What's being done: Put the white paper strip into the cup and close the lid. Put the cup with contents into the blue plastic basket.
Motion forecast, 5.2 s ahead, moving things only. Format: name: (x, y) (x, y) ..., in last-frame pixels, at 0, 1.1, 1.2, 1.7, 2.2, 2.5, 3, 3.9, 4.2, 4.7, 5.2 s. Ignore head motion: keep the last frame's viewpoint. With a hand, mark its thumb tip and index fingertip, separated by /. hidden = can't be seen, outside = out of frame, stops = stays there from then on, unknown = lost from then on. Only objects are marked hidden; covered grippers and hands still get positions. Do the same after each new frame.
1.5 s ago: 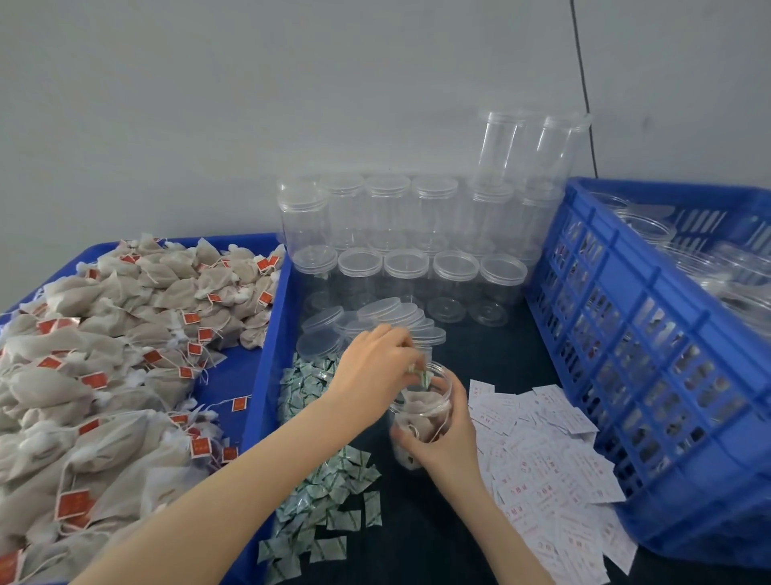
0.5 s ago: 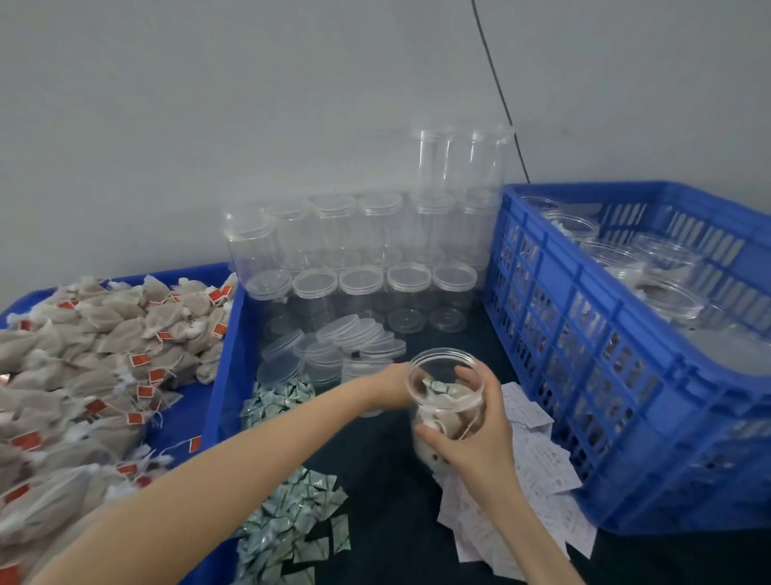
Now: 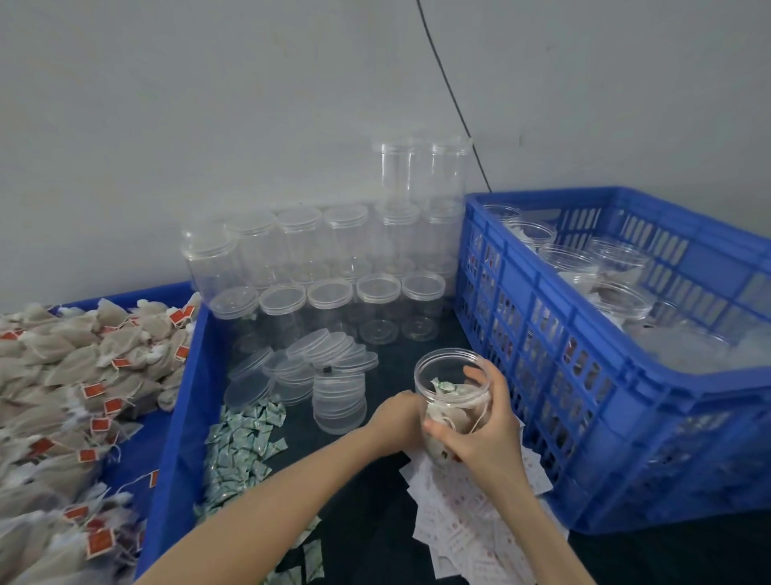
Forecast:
clear plastic cup with tea bags: (452, 404) (457, 411) (458, 411) (456, 413) (450, 411) (448, 385) (428, 372) (681, 265) (713, 295) (646, 344) (662, 356)
white paper slip: hidden (415, 442) (415, 442) (430, 348) (448, 397) (453, 370) (433, 358) hidden hidden hidden hidden
left hand: (435, 422)/(436, 414) (434, 412)/(436, 415) (432, 411)/(433, 413) (427, 335)/(429, 333) (458, 375)/(466, 376) (467, 395)/(444, 313) (450, 377)/(421, 296) (436, 354)/(454, 349) (466, 354)/(486, 353) (480, 365)/(497, 365) (455, 363)/(473, 360)
right hand: (420, 427)/(466, 360) (431, 440)/(474, 366) (430, 440)/(473, 367) (428, 436)/(473, 366) (423, 429)/(462, 358) (427, 391)/(468, 336) (409, 344)/(439, 289) (682, 208)/(690, 183) (738, 245)/(726, 206) (641, 363)/(624, 307) (651, 346)/(637, 321)

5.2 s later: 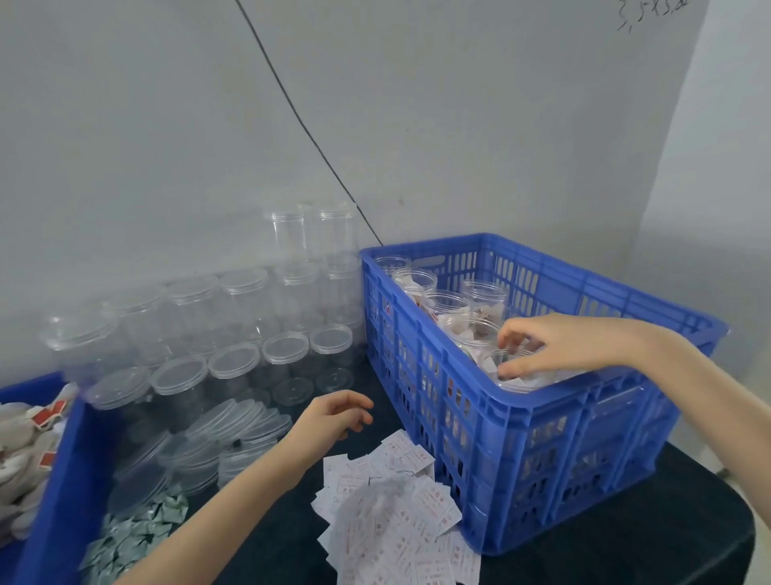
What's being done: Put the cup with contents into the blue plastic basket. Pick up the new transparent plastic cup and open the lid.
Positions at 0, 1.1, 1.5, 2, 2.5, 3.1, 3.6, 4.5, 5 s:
clear plastic cup: (333, 359) (333, 359) (329, 361) (310, 394) (268, 449) (259, 473) (257, 472) (265, 460) (276, 439)
translucent round lid: (331, 338) (331, 338) (332, 341) (306, 366) (259, 400) (254, 417) (251, 413) (258, 412) (267, 415)
left hand: (356, 415)/(372, 409) (247, 436)/(262, 427) (246, 442)/(262, 434) (272, 425)/(252, 387) (264, 415)/(259, 394) (242, 420)/(268, 408) (241, 419)/(259, 419) (262, 433)/(245, 423) (283, 434)/(254, 387)
right hand: (494, 376)/(493, 352) (330, 364)/(338, 326) (316, 367)/(341, 340) (289, 395)/(320, 340) (252, 436)/(281, 399) (248, 472)/(242, 468) (241, 467)/(250, 449) (238, 482)/(270, 428) (251, 480)/(288, 411)

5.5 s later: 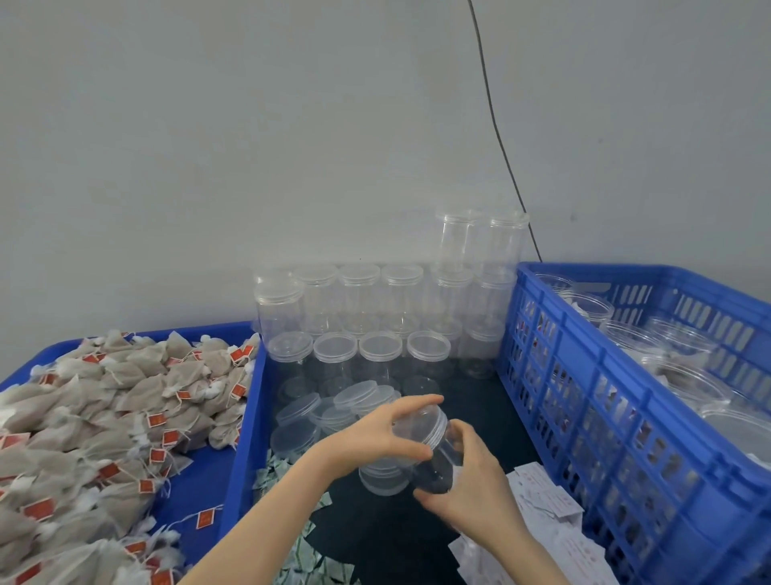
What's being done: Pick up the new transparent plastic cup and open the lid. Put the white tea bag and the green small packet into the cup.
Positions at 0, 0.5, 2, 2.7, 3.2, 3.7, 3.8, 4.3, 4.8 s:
clear plastic cup: (430, 451) (428, 448) (434, 450) (441, 443) (438, 451) (401, 461) (396, 458) (338, 491) (304, 493)
translucent round lid: (418, 431) (409, 436) (410, 439) (397, 419) (349, 393) (351, 399) (351, 398) (332, 401) (332, 401)
left hand: (435, 453)/(444, 395) (445, 433)/(423, 378) (437, 428)/(420, 401) (401, 387)/(409, 392) (368, 400)/(343, 396) (358, 414)/(348, 388) (359, 411)/(352, 386) (245, 383)/(252, 378) (171, 519)/(183, 485)
right hand: (411, 494)/(436, 425) (424, 501)/(444, 430) (424, 499)/(449, 426) (427, 497)/(457, 426) (412, 497)/(443, 425) (379, 513)/(406, 432) (373, 511)/(401, 430) (311, 533)/(341, 445) (275, 544)/(310, 456)

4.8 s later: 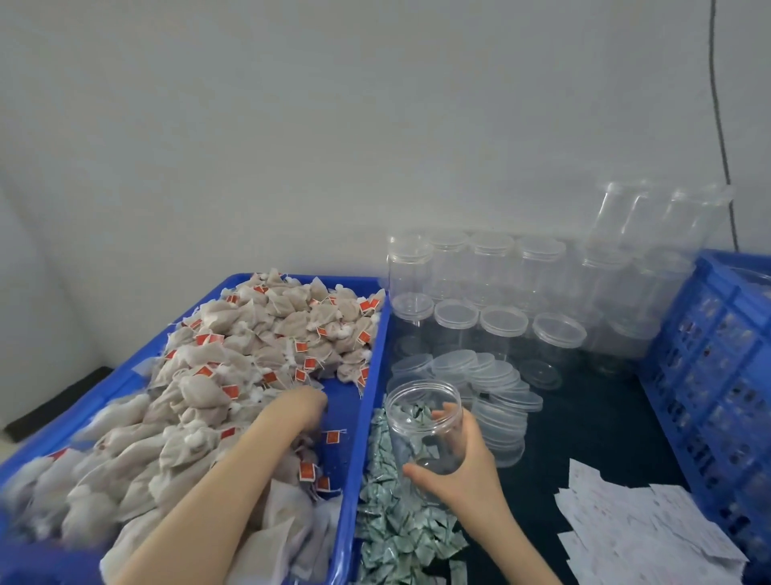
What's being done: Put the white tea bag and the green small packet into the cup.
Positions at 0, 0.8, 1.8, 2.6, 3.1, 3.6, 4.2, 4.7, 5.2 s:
clear plastic cup: (426, 438) (413, 449) (407, 455) (397, 447) (394, 439) (410, 431) (412, 424) (412, 430) (411, 431)
white tea bag with red tag: hidden hidden hidden (271, 340) (353, 310) (407, 440) (400, 437) stops
left hand: (310, 427)/(318, 404) (268, 383)/(273, 380) (239, 355)/(239, 348) (254, 326)/(264, 318) (326, 267)/(343, 271) (418, 410)/(426, 415) (304, 360)/(317, 344) (268, 381)/(269, 374) (304, 338)/(309, 333)
right hand: (398, 472)/(433, 406) (385, 490)/(417, 420) (378, 494)/(412, 418) (366, 486)/(405, 408) (367, 474)/(404, 399) (377, 467)/(415, 384) (381, 465)/(422, 387) (384, 471)/(422, 393) (380, 474)/(421, 395)

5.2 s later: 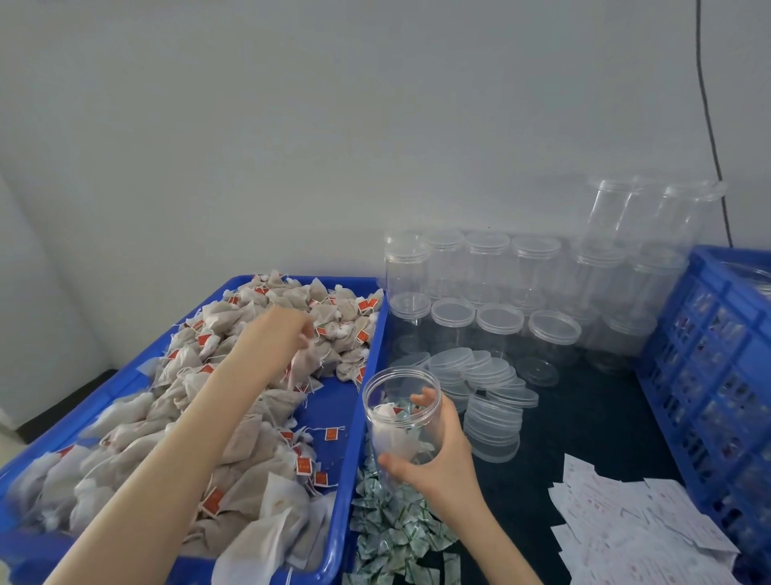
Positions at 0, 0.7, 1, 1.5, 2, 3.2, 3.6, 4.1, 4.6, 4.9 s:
clear plastic cup: (404, 426) (413, 431) (410, 431) (406, 426) (405, 430) (392, 443) (389, 441) (399, 441) (406, 432) (407, 434)
white tea bag with red tag: (393, 434) (395, 439) (395, 446) (392, 445) (390, 448) (377, 460) (375, 458) hidden hidden hidden
white tea bag with red tag: (301, 365) (414, 419) (418, 447) (421, 447) (421, 452) (409, 465) (407, 462) (417, 469) (424, 461) (424, 462)
white tea bag with red tag: hidden hidden hidden hidden (312, 516) (312, 395) (385, 402) (407, 445) stops
white tea bag with red tag: (253, 551) (253, 551) (253, 551) (253, 551) (253, 551) (253, 551) (253, 551) (253, 551) (253, 551) (275, 555)
left hand: (301, 337)/(306, 332) (420, 400)/(428, 401) (423, 424)/(428, 434) (328, 432)/(335, 419) (322, 536)/(327, 515) (319, 383)/(329, 379) (395, 383)/(404, 386) (411, 425)/(417, 431) (319, 541)/(322, 514) (307, 530)/(312, 533)
right hand: (373, 466)/(414, 391) (377, 460)/(414, 386) (375, 469)/(415, 388) (377, 468)/(413, 393) (377, 472)/(413, 395) (364, 490)/(399, 409) (360, 482)/(392, 402) (366, 486)/(405, 402) (377, 475)/(411, 402) (377, 477)/(412, 402)

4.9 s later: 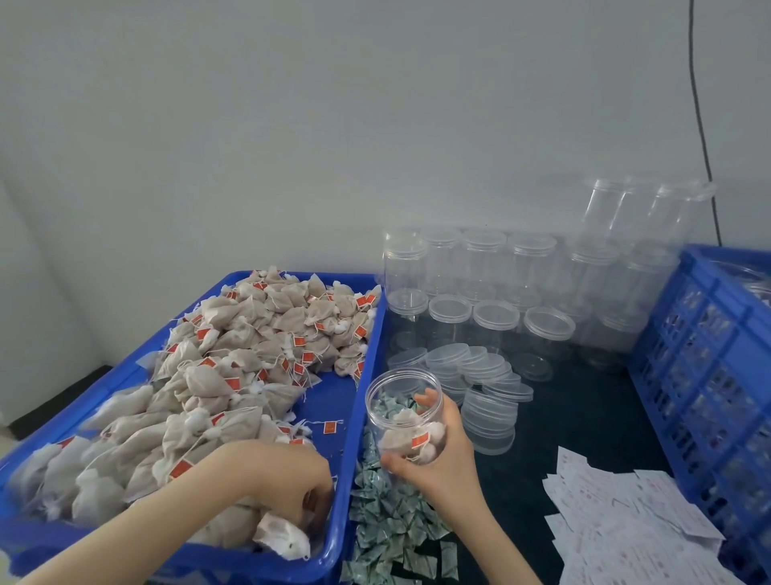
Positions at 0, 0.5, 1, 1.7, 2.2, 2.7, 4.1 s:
white tea bag with red tag: (283, 534) (332, 413) (401, 400) (400, 415) (406, 407) (402, 411) hidden
left hand: (307, 519)/(313, 523) (344, 383)/(351, 388) (417, 374)/(424, 378) (419, 428)/(434, 424) (418, 377)/(422, 376) (350, 376)/(345, 380) (438, 377)/(431, 358)

